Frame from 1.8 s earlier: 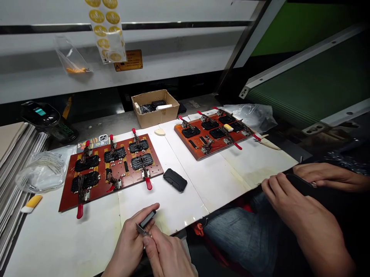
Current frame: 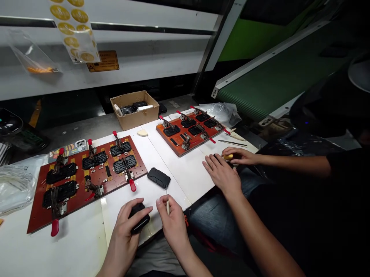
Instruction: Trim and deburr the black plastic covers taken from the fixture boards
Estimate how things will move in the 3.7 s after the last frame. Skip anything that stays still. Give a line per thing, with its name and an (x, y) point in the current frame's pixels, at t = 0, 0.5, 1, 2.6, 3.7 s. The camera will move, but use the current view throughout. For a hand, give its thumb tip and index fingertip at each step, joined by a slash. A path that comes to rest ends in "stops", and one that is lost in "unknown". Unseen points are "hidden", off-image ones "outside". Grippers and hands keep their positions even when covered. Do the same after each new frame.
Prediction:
black plastic cover: (158, 178) (158, 178) (158, 178) (158, 193) (163, 184)
slim trimming knife: (168, 208) (161, 212) (153, 199) (150, 209) (150, 209)
left hand: (136, 221)/(150, 207) (125, 237)/(131, 204) (140, 225)/(133, 199) (128, 228)/(127, 209) (90, 200)/(89, 195)
right hand: (159, 198)/(159, 206) (154, 203)/(153, 209) (153, 201)/(151, 191) (161, 190)/(158, 198) (170, 180)/(169, 185)

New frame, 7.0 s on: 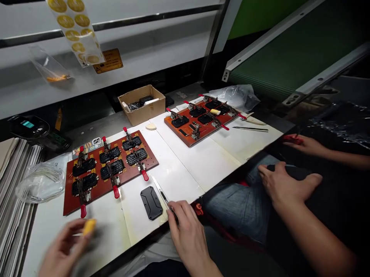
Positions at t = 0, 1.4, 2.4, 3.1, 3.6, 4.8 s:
black plastic cover: (151, 202) hidden (108, 241) (109, 243) stops
slim trimming knife: (166, 202) (165, 193) stops
yellow and white wiping tool: (89, 228) (155, 221) (106, 247) (108, 249) (89, 242) (89, 239)
right hand: (170, 213)/(166, 209) (159, 213)/(160, 208) (113, 250)/(109, 245) (112, 257)/(109, 251) (104, 241)/(100, 235) (104, 242)/(103, 236)

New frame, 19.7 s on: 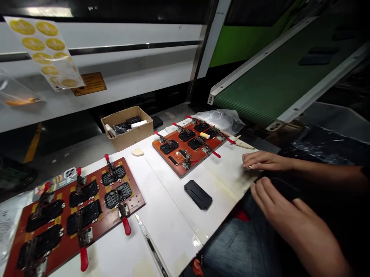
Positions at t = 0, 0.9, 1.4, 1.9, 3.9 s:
black plastic cover: (40, 246) (6, 264) (3, 265) (2, 267) hidden
red-handled toggle clamp: hidden (37, 276) (36, 273) (42, 267) outside

